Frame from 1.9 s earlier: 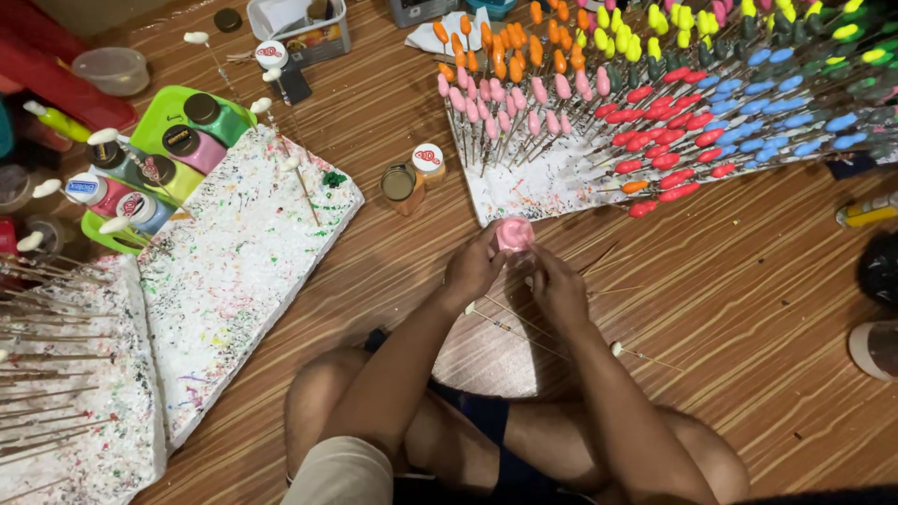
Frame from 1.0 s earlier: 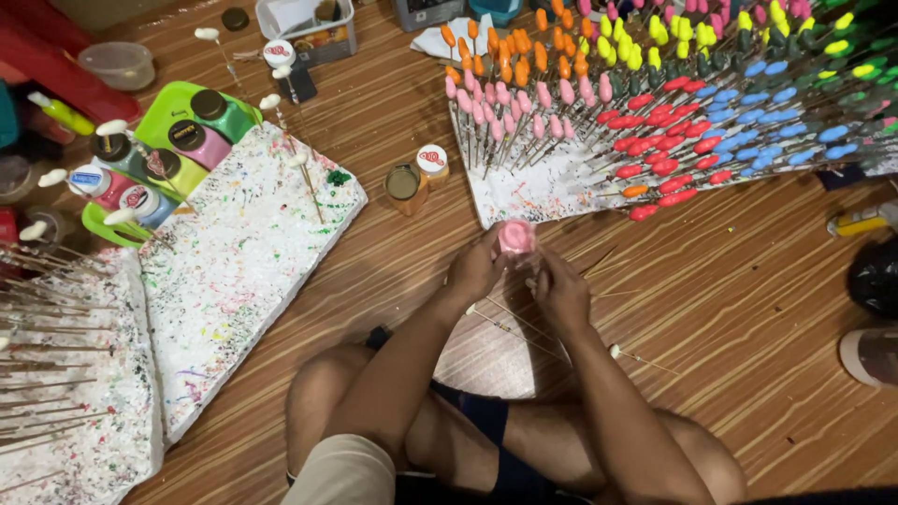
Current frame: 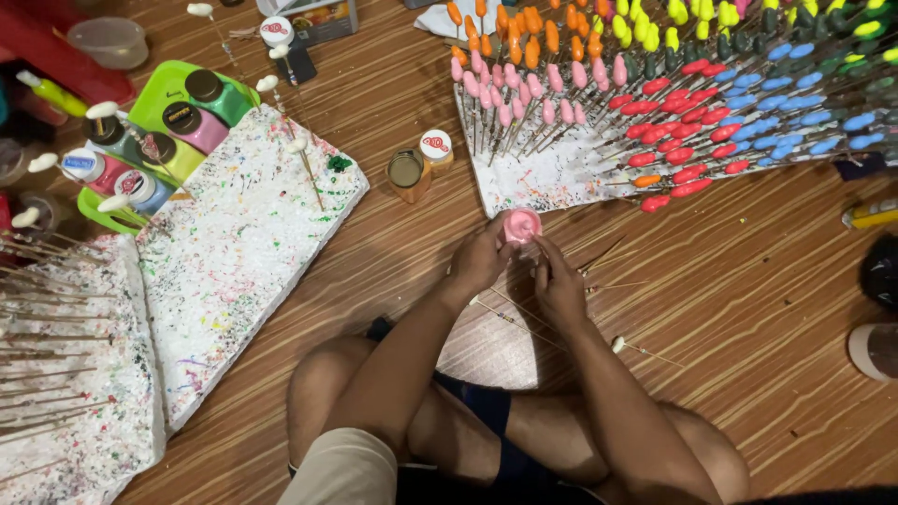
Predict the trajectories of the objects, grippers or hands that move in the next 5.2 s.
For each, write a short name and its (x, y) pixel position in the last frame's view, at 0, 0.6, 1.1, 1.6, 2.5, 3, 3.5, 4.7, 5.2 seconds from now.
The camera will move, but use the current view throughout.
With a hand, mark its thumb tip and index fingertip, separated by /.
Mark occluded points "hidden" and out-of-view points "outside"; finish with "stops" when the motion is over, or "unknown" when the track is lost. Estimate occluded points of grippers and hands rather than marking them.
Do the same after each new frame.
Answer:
wooden skewer with pink-coated lure body: (537, 243) (538, 243) (553, 263) (517, 278) (515, 219) (521, 220) stops
left hand: (511, 248)/(508, 214) (517, 246)/(511, 212) (550, 272)/(553, 258) (511, 290)/(517, 276) (515, 230)/(521, 225) (521, 229)/(526, 225) stops
right hand: (544, 260)/(534, 238) (546, 262)/(542, 237) (554, 280)/(562, 253) (652, 306)/(657, 287) (543, 286)/(533, 267) (543, 286)/(540, 268) (546, 289)/(545, 267) (557, 262)/(578, 249) (583, 241)/(579, 233)

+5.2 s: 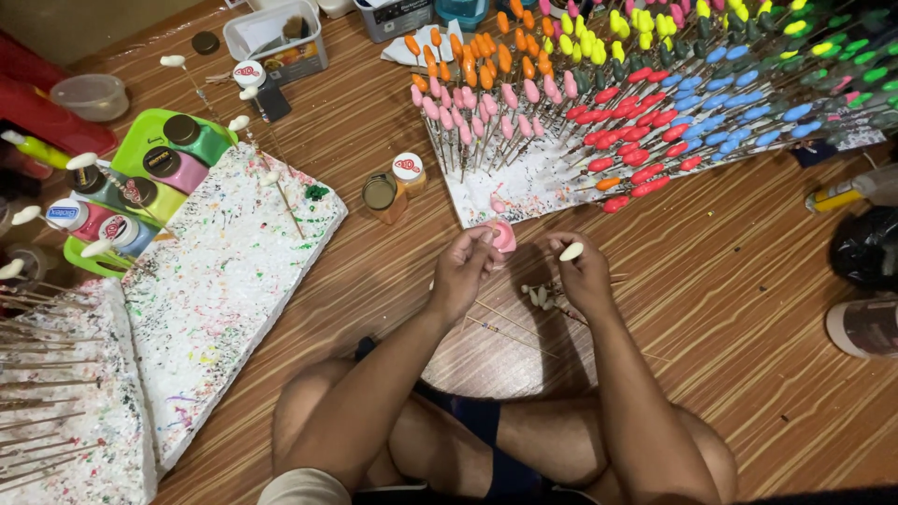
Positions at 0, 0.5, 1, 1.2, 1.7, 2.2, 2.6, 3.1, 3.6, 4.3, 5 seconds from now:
wooden skewer with pink-coated lure body: (491, 229) (488, 234) (486, 232) (495, 238) (503, 244) (474, 221) (475, 223) (477, 225) (494, 237) (504, 246) (497, 243)
orange-banded wooden skewer with white lure body: (565, 257) (578, 265) (580, 263) (579, 261) (571, 259) (588, 235) (566, 245) (556, 249) (605, 238) (608, 248) (616, 250)
left hand: (486, 236)/(496, 233) (479, 245)/(491, 246) (481, 246)/(496, 244) (493, 249)/(507, 242) (497, 255)/(512, 248) (468, 228)/(480, 223) (468, 231)/(481, 226) (469, 229)/(482, 226) (485, 241)/(497, 240) (496, 252)/(508, 252) (488, 248)/(500, 247)
right hand: (549, 245)/(546, 238) (561, 243)/(550, 249) (553, 243)/(550, 248) (548, 243)/(548, 247) (537, 249)/(540, 260) (528, 237)/(519, 233) (522, 245)/(514, 241) (514, 250)/(509, 244) (574, 228)/(563, 223) (563, 242)/(555, 238) (570, 234)/(559, 228)

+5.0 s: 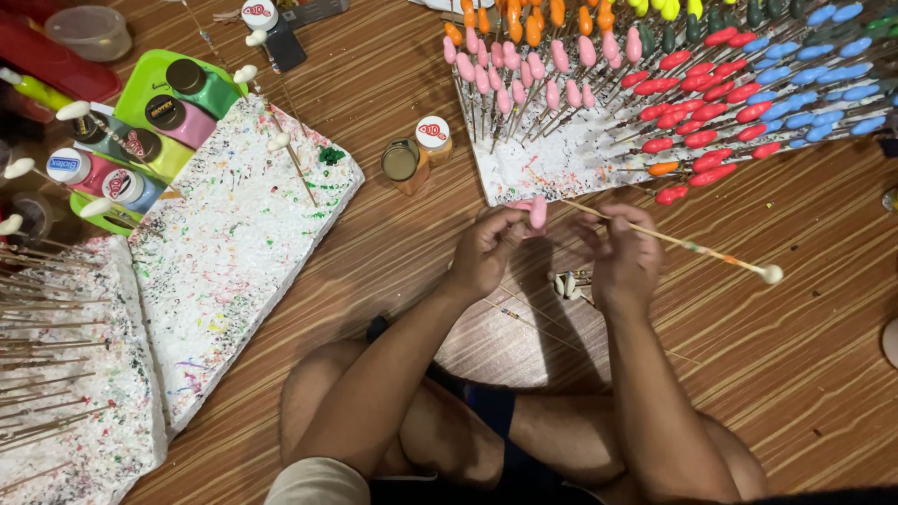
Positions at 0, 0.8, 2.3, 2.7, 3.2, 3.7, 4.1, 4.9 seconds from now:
wooden skewer with pink-coated lure body: (532, 222) (516, 210) (538, 223) (500, 188) (493, 179) (485, 173) (473, 134) (480, 112)
orange-banded wooden skewer with white lure body: (669, 240) (602, 231) (684, 229) (598, 187) (586, 210) (584, 208) stops
left hand: (521, 226)/(535, 226) (510, 215)/(524, 213) (530, 228)/(544, 226) (500, 203)/(511, 187) (495, 197)/(494, 181) (494, 186)/(491, 174) (481, 143)/(480, 134) (482, 112)/(485, 104)
right hand: (617, 217)/(605, 208) (551, 229)/(546, 222) (636, 209)/(624, 199) (590, 215)/(602, 229) (598, 232)/(607, 231) (594, 234)/(604, 229) (583, 212)/(592, 198) (582, 216)/(593, 203)

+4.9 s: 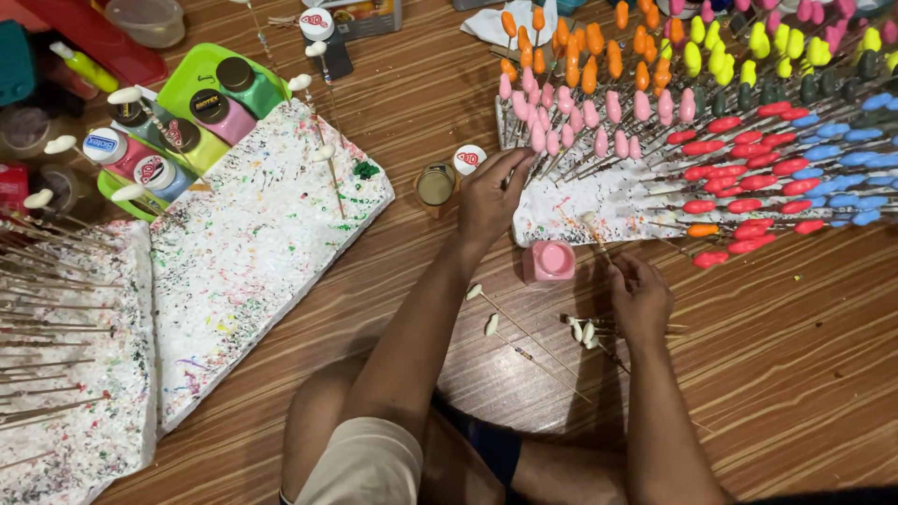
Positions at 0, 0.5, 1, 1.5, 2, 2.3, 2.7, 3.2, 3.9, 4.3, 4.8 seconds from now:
orange-banded wooden skewer with white lure body: (608, 257) (608, 251) (608, 250) (607, 250) (607, 248) (610, 253) (629, 320) (653, 365) (629, 302) stops
blue-banded wooden skewer with white lure body: (532, 359) (532, 359) (532, 359) (532, 359) (532, 359) (532, 359) (532, 359) (532, 359) (528, 334) (554, 321) (609, 280)
left hand: (530, 160)/(534, 152) (529, 160)/(534, 153) (531, 160)/(536, 153) (531, 161)/(534, 150) (535, 161)/(534, 150) (530, 174)/(527, 159) (506, 255)/(510, 235) (498, 313)/(501, 298) (508, 313)/(510, 293) (526, 300)/(543, 281) (569, 262)/(581, 235)
right hand: (609, 270)/(622, 258) (608, 269)/(620, 256) (608, 268)/(619, 256) (608, 267)/(619, 255) (612, 266)/(622, 255) (612, 269)/(622, 255) (641, 312)/(653, 295) (649, 366)/(657, 349) (523, 336)/(524, 327) (558, 336)/(555, 323) (624, 300)/(614, 268)

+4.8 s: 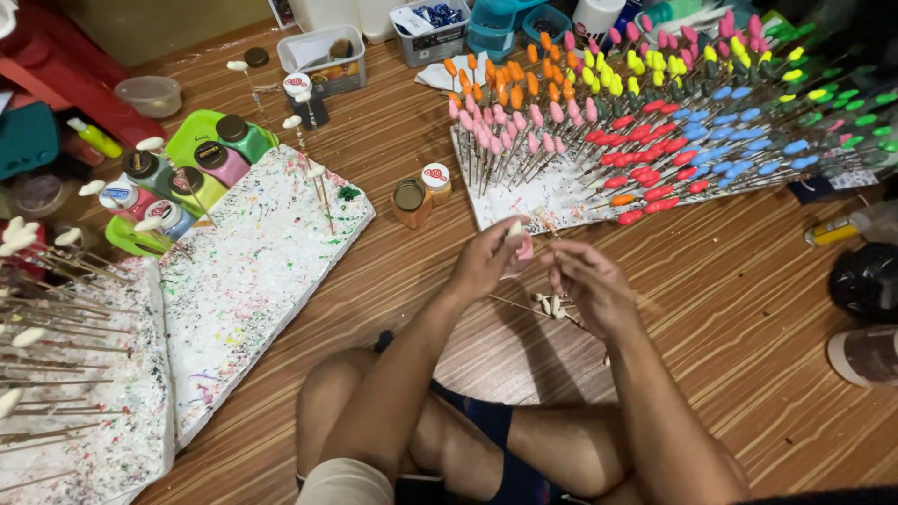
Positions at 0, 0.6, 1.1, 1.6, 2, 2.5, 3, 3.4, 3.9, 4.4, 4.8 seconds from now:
blue-banded wooden skewer with white lure body: (551, 248) (587, 275) (585, 260) (598, 265) (588, 256) (588, 259) (589, 259) (587, 257) (574, 276) (548, 268) (548, 279)
left hand: (519, 240)/(526, 219) (506, 245)/(517, 259) (525, 252)/(532, 254) (536, 255)/(534, 238) (530, 261)/(512, 231) (514, 257)/(515, 243) (520, 255)/(524, 242) (513, 242)/(521, 233) (512, 251)/(522, 233) (516, 255)/(529, 227) (530, 250)/(529, 229)
right hand: (566, 263)/(555, 241) (606, 279)/(593, 268) (667, 273)/(656, 267) (670, 281)/(658, 275) (662, 279)/(652, 271) (662, 281)/(652, 273) (662, 279)/(653, 271) (659, 280)/(649, 273) (597, 314)/(599, 295) (552, 261)/(545, 256) (554, 263)/(546, 257)

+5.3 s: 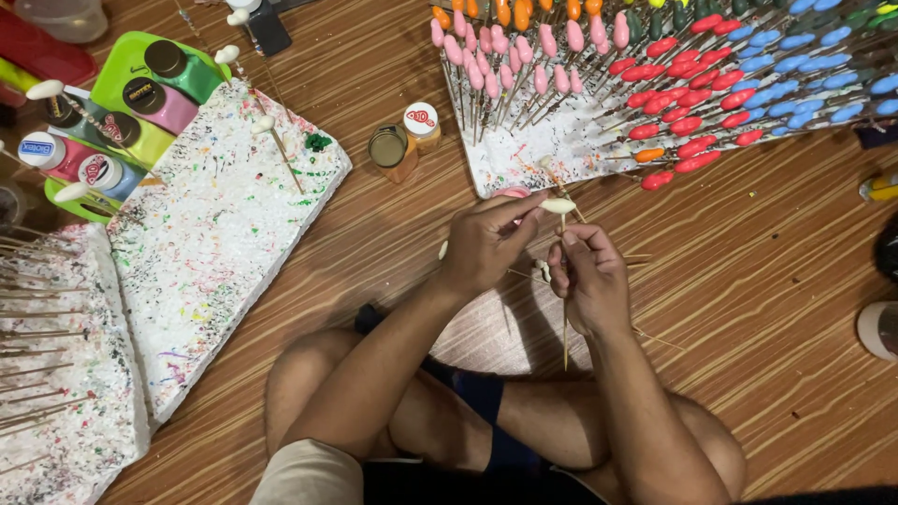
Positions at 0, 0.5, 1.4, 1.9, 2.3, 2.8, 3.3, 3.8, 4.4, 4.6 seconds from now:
blue-banded wooden skewer with white lure body: (564, 278) (564, 278) (567, 258) (570, 250) (561, 254) (575, 259) (586, 253) (593, 259) (588, 259) (585, 256)
left hand: (540, 215)/(549, 194) (540, 215)/(548, 193) (543, 217)/(552, 200) (538, 211)/(555, 205) (551, 236)/(567, 220) (538, 213)/(541, 238) (495, 180)/(512, 167) (503, 182)/(511, 187) (542, 231)/(548, 220) (541, 220)/(545, 210)
right hand: (572, 235)/(565, 228) (571, 235)/(565, 228) (574, 237)/(570, 230) (573, 246)/(573, 237) (557, 257)/(556, 250) (546, 250)/(544, 245) (551, 244)/(547, 239) (557, 248)/(551, 245) stops

